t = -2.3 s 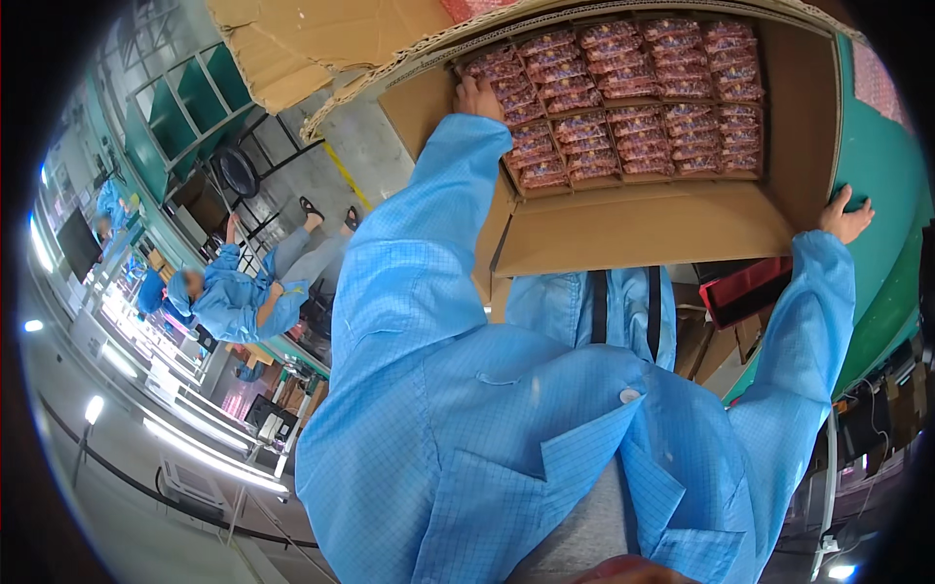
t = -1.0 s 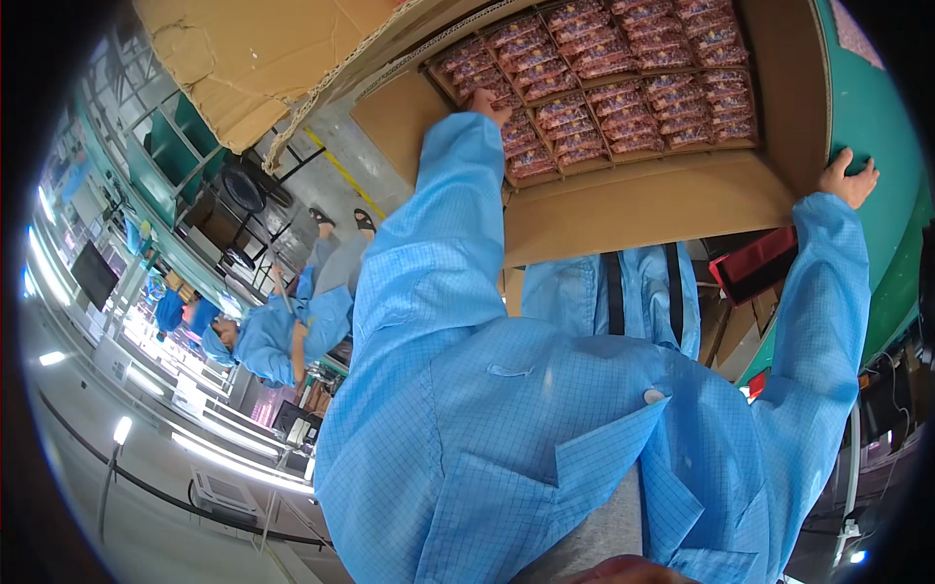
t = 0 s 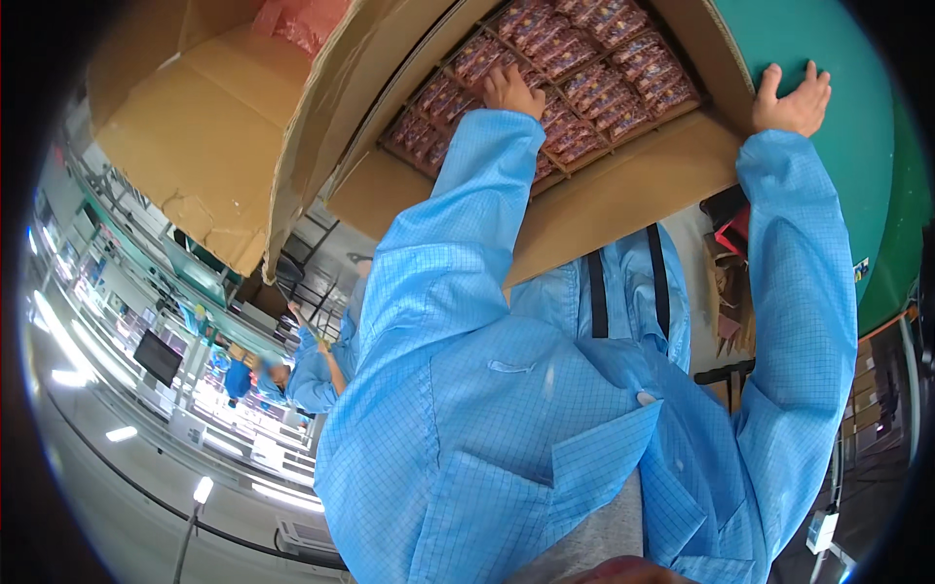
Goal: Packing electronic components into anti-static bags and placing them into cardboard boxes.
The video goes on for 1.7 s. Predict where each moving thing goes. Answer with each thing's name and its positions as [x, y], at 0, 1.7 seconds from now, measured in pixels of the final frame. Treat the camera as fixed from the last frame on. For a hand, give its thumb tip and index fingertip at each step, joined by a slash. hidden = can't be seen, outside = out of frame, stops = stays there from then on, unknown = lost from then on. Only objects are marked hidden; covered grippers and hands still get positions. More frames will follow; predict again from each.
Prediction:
left hand: [535, 88]/[512, 64] [634, 115]/[651, 81]

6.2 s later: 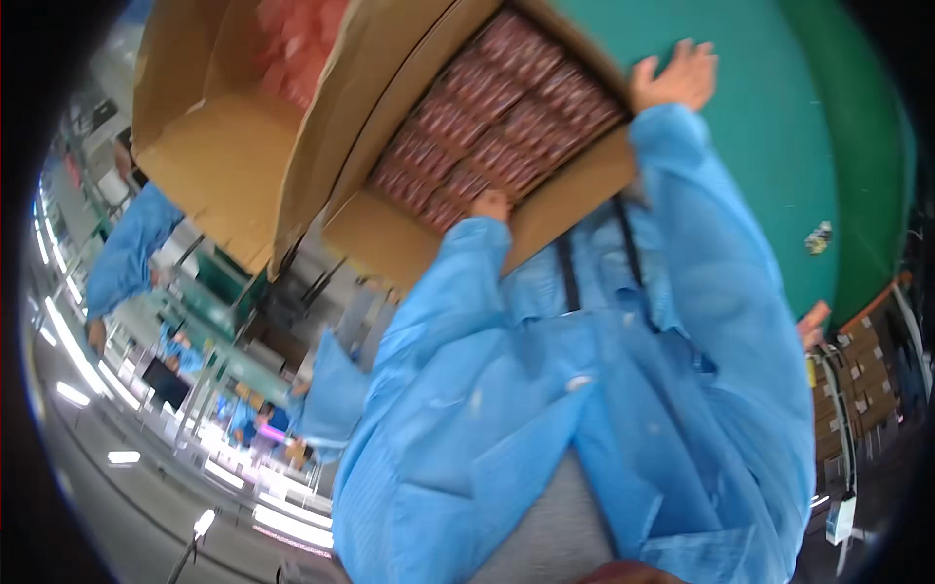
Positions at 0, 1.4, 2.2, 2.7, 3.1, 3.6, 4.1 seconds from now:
small circuit board: hidden [780, 115] [756, 183] [748, 162] [750, 163] [762, 163] [753, 166]
pink bubble bag: hidden [714, 101] [720, 128] [726, 133] [739, 137] [746, 131] [750, 143]
left hand: [494, 188]/[493, 195] [723, 135]/[730, 113] [728, 148]/[728, 140] [732, 151]/[734, 146] [742, 153]/[742, 148] [745, 151]/[744, 145] [750, 159]/[753, 154]
right hand: [652, 51]/[686, 37] [767, 126]/[795, 115] [770, 197]/[763, 189] [751, 177]/[751, 166] [756, 179]/[756, 170] stops

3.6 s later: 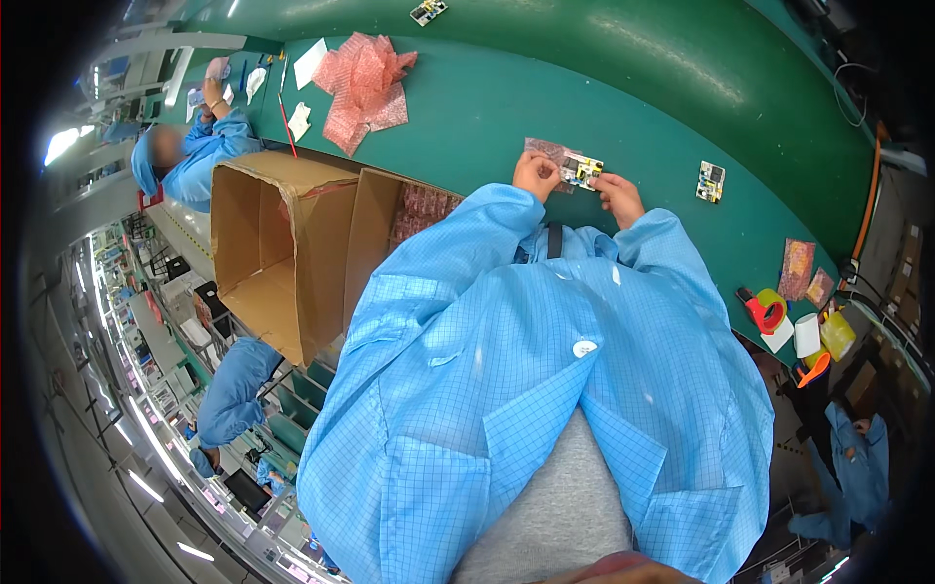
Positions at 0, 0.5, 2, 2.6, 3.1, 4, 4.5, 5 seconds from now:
small circuit board: [583, 171] [575, 180] [581, 148] [572, 152] [578, 150] [568, 155] [551, 153] [542, 139]
pink bubble bag: [548, 161] [551, 168] [561, 135] [558, 141] [553, 140] [554, 149] [531, 144] [531, 137]
left hand: [559, 175]/[555, 172] [561, 177]/[559, 173] [574, 152]/[571, 147] [580, 156]/[578, 151] [529, 120]/[532, 107] [536, 152]/[556, 148] [535, 146]/[555, 144] [550, 146]/[555, 139]
right hand: [592, 183]/[593, 179] [583, 189]/[587, 179] [596, 166]/[600, 165] [591, 167]/[593, 165] [604, 168]/[600, 159] [592, 173]/[578, 155] [580, 166]/[565, 151] [567, 155]/[560, 148]

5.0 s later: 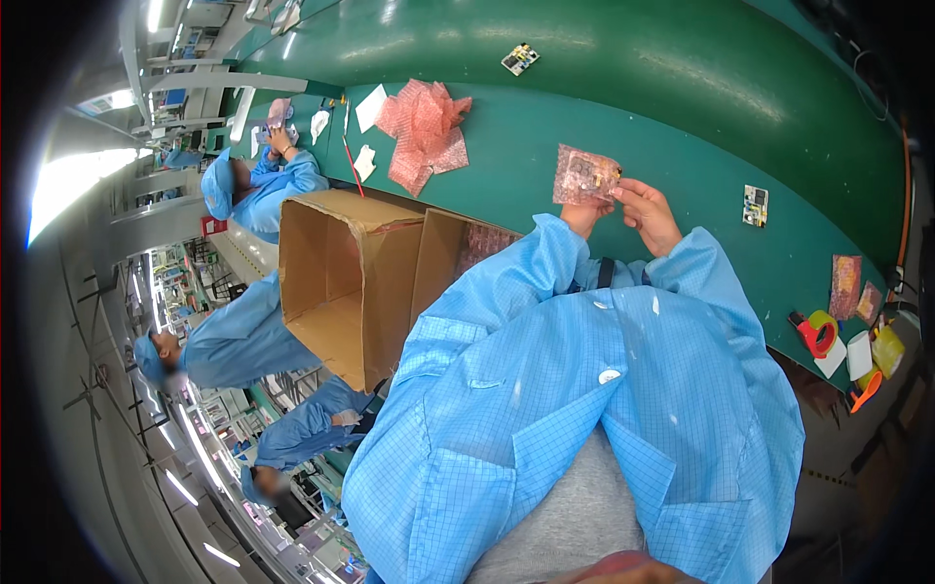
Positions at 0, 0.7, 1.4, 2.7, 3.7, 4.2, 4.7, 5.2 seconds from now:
small circuit board: [596, 178] [593, 174] [576, 178] [497, 154] stops
pink bubble bag: [586, 177] [585, 172] [569, 177] [495, 154] stops
small circuit board: [754, 206] [754, 206] [754, 206] [724, 195] [691, 233] [660, 203] [659, 212] [672, 216]
pink bubble bag: hidden hidden hidden [451, 164] [608, 200] [593, 209] [601, 214] [603, 211]
left hand: [602, 183]/[607, 176] [598, 195]/[611, 183] [580, 184]/[585, 174] [471, 177]/[465, 179] [604, 216]/[607, 203] [609, 235]/[609, 211] [600, 207]/[596, 199] [621, 229]/[617, 217]
right hand: [618, 192]/[611, 185] [616, 189]/[611, 180] [599, 193]/[589, 182] [716, 179]/[747, 168] [689, 218]/[688, 212] [651, 214]/[674, 189] [657, 232]/[678, 204] [675, 229]/[685, 213]

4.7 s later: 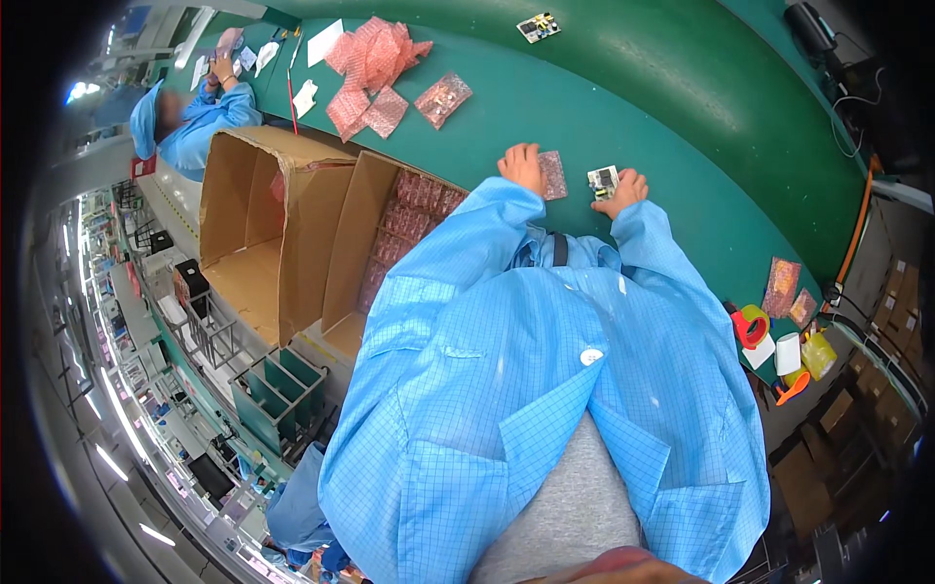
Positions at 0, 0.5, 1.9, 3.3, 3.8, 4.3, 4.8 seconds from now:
small circuit board: [603, 182] [616, 188] [595, 171] [580, 168] [566, 171] stops
pink bubble bag: [544, 175] [546, 172] [571, 162] [565, 156] [545, 165] [553, 155] [541, 157]
left hand: [543, 168]/[540, 160] [562, 193]/[560, 181] [568, 177]/[569, 174] [569, 164]/[568, 155] [562, 180]/[567, 164] [539, 161]/[552, 156] [542, 164]/[555, 167]
right hand: [598, 202]/[624, 178] [617, 201]/[629, 189] [599, 187]/[607, 175] [584, 179]/[592, 169] [587, 183]/[582, 166] stops

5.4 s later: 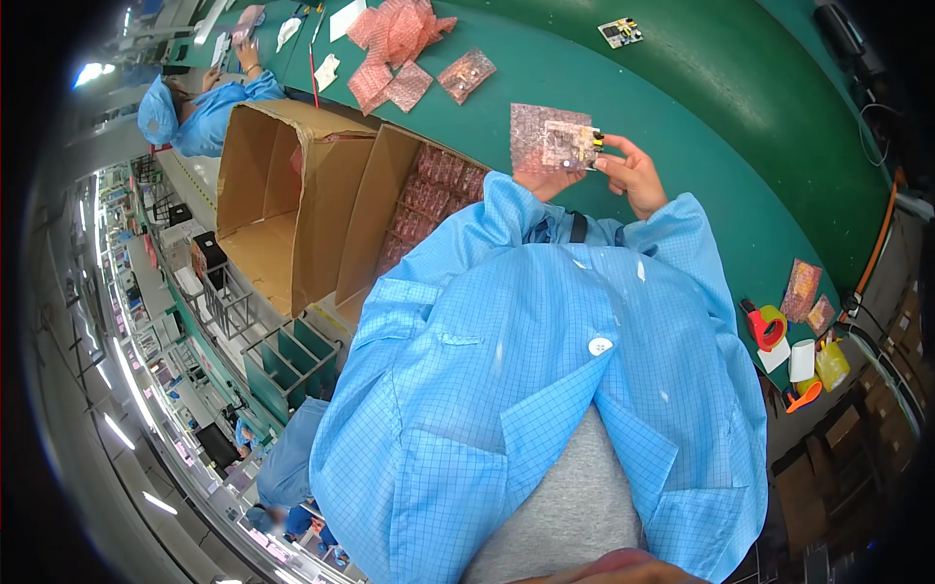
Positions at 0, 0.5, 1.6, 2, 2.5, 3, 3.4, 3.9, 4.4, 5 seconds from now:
small circuit board: [573, 146] [571, 146] [494, 96] stops
pink bubble bag: [549, 139] [561, 142] [493, 96] stops
small circuit board: [619, 32] [619, 32] [619, 32] [646, 47] [657, 126] [659, 187] [647, 178] [638, 167] [628, 154] [625, 161]
pink bubble bag: [408, 86] [408, 86] [405, 85] [421, 100] [565, 130] [561, 130] [577, 160] [576, 160] [576, 158] [586, 158]
left hand: [560, 141]/[575, 141] [577, 157]/[574, 137] [431, 109]/[420, 101] [435, 113]/[433, 115] [567, 182]/[572, 183] [578, 140]/[574, 134] [592, 167]/[591, 162] [593, 165]/[590, 162] [591, 163]/[588, 159] [598, 166]/[597, 160]
right hand: [602, 164]/[598, 141] [597, 164]/[593, 143] [531, 88]/[535, 73] [635, 69]/[676, 48] [644, 143]/[684, 129] [659, 194]/[675, 189] [653, 192]/[657, 184] [642, 187]/[649, 176] [632, 176]/[639, 164] [636, 177]/[639, 161]

